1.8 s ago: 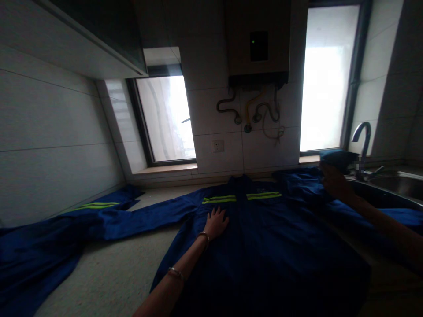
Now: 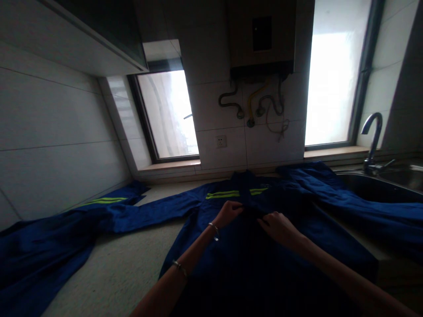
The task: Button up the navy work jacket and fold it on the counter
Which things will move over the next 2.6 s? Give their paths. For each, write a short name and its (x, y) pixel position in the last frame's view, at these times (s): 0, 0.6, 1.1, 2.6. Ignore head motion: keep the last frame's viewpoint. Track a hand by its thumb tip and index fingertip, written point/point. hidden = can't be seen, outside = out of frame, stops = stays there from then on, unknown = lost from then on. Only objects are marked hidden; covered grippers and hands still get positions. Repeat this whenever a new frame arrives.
left hand: (244, 209)/(244, 214) (244, 216)/(247, 216) (251, 210)/(255, 207) (255, 222)/(262, 219)
right hand: (260, 219)/(266, 228) (267, 216)/(269, 222) (268, 219)/(262, 219) (265, 222)/(265, 225)

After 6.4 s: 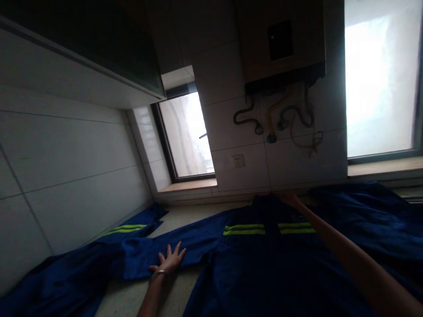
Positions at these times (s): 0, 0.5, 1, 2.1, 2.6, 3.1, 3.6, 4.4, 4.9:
navy work jacket with yellow stripes: (278, 269) (277, 267) (277, 274) (281, 280) (281, 281) (281, 282) stops
right hand: (283, 198)/(282, 199) (277, 198)/(274, 197) (298, 225)/(291, 222) (297, 233)/(292, 233) (295, 232)/(292, 233) (298, 230)/(297, 232) (297, 226)/(295, 224) (301, 218)/(300, 220) (303, 217)/(302, 220)

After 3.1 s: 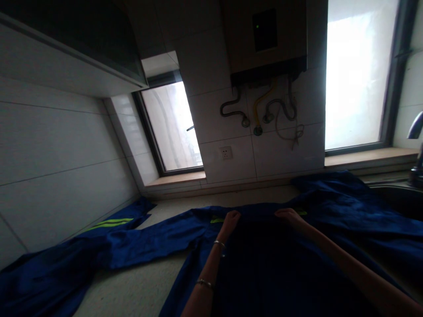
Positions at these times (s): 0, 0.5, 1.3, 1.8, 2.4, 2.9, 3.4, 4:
left hand: (242, 214)/(242, 218) (240, 219)/(238, 223) (237, 208)/(238, 211) (238, 208)/(238, 209) (236, 213)/(237, 212) (226, 210)/(227, 202) (227, 207)/(228, 204) (272, 222)/(273, 214)
right hand: (276, 214)/(275, 216) (275, 211)/(274, 210) (278, 204)/(277, 206) (280, 203)/(279, 206) (284, 208)/(279, 206) (285, 208)/(279, 205) (286, 204)/(281, 196) (278, 205)/(275, 202)

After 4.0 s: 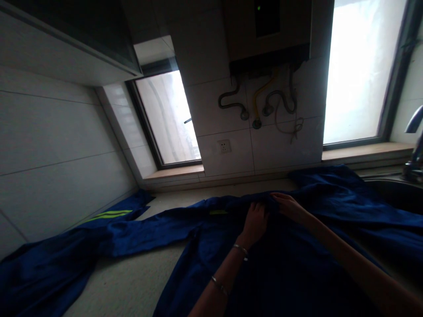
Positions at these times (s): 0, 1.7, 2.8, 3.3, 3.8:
navy work jacket with yellow stripes: (256, 251) (254, 249) (253, 233) (256, 246) (256, 246)
left hand: (267, 213)/(269, 206) (232, 195)/(235, 194) (241, 175)/(241, 180) (246, 196)/(241, 190) (241, 191)/(241, 192)

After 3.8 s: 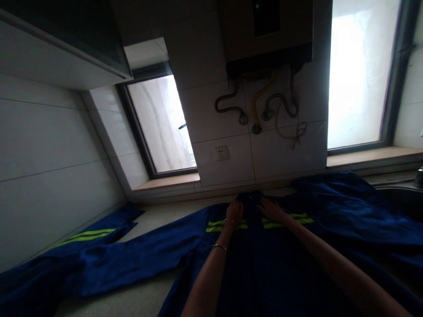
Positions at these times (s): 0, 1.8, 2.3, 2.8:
left hand: (242, 205)/(243, 205) (193, 247)/(197, 235) unknown
right hand: (260, 206)/(259, 202) (250, 242)/(256, 224) stops

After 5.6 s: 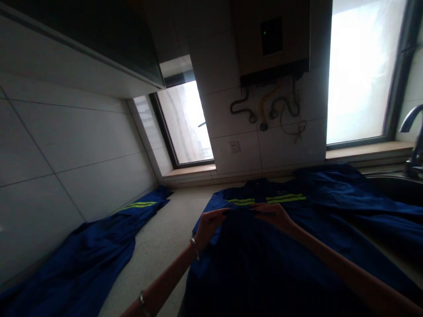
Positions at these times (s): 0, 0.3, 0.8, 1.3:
left hand: (227, 217)/(229, 211) (237, 220)/(237, 215) unknown
right hand: (256, 218)/(253, 214) (265, 221)/(261, 216) (300, 219)/(293, 214) (299, 218)/(294, 208)

